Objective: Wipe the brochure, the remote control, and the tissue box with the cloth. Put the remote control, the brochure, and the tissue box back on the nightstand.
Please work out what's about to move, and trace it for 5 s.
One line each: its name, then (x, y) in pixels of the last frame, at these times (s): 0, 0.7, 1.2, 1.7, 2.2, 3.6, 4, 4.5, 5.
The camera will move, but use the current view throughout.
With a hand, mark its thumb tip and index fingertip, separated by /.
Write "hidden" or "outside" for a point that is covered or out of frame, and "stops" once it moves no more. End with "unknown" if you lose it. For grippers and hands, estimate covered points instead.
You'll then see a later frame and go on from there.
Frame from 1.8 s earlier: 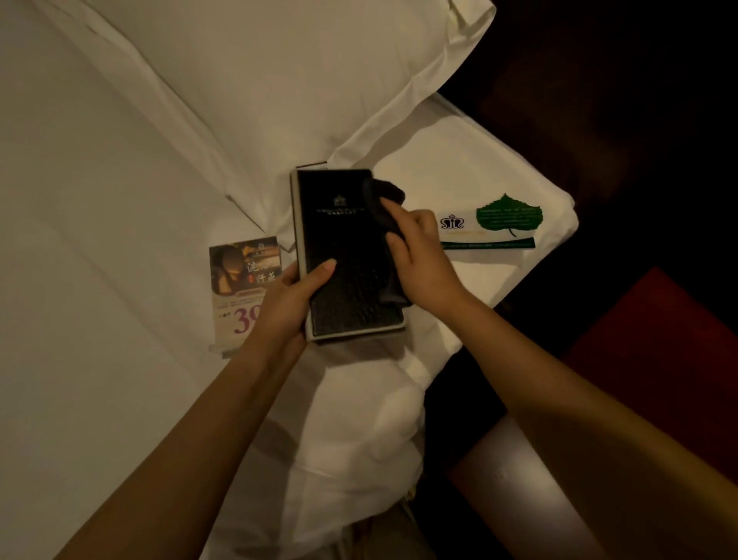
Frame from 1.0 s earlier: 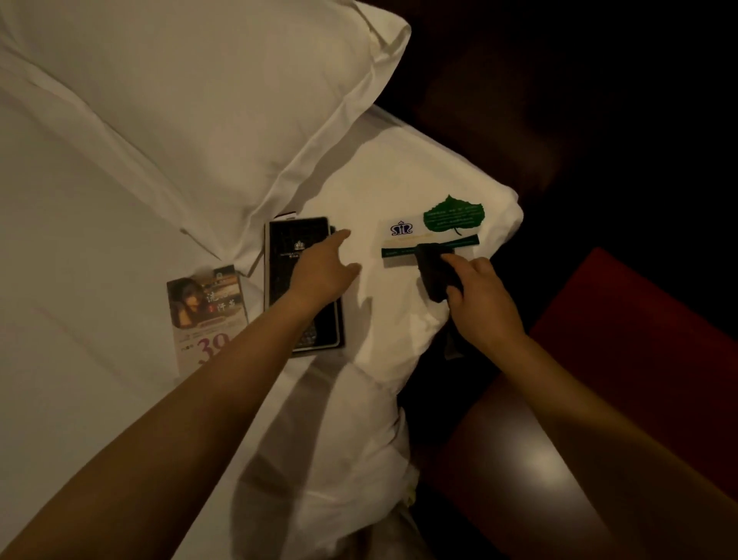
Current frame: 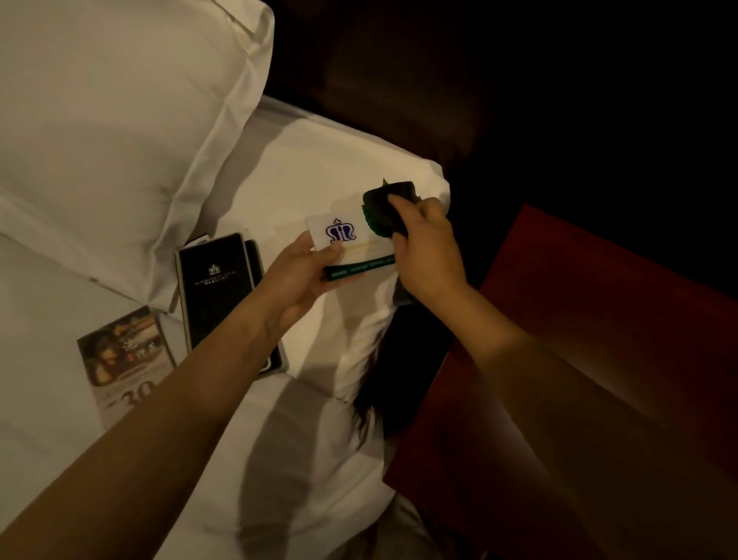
dark cleaning cloth: (392, 210) (371, 220) (479, 279) (734, 467) outside outside stops
white sign with green leaf: (360, 237) (335, 265) (389, 295) (665, 350) outside outside stops
left hand: (340, 249)/(344, 230) (316, 284)/(324, 253) (344, 299)/(361, 274) (608, 349)/(608, 321) (733, 338)/(733, 315) (613, 319)/(623, 262) (407, 306)/(398, 261) (223, 346)/(192, 289) (219, 326)/(186, 292)
right hand: (399, 231)/(394, 190) (368, 267)/(355, 215) (498, 318)/(504, 262) outside outside (691, 431)/(727, 384) (477, 334)/(497, 295) (265, 341)/(294, 303) (223, 324)/(256, 301)

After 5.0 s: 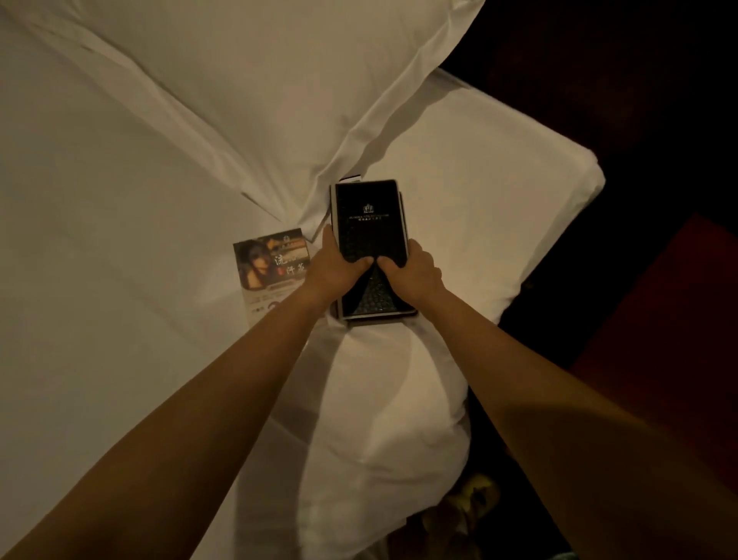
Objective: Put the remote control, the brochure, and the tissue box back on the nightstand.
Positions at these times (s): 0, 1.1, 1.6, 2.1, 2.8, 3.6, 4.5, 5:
black leather folder with crown logo: (371, 248) (689, 340) (654, 366) stops
brochure stand printed with 39: (274, 281) (274, 281) (274, 281) (274, 281) (274, 281) (282, 284) (535, 236) outside
left hand: (372, 258)/(342, 221) (689, 361)/(684, 290) (658, 393)/(650, 321) (659, 359)/(643, 291) (438, 288)/(433, 262) (263, 280)/(248, 273) (546, 239)/(527, 219) outside
right hand: (378, 257)/(401, 246) (720, 365)/(720, 356) (674, 395)/(694, 390) (687, 385)/(727, 369) (464, 289)/(488, 264) (311, 284)/(314, 281) (590, 272)/(583, 232) outside

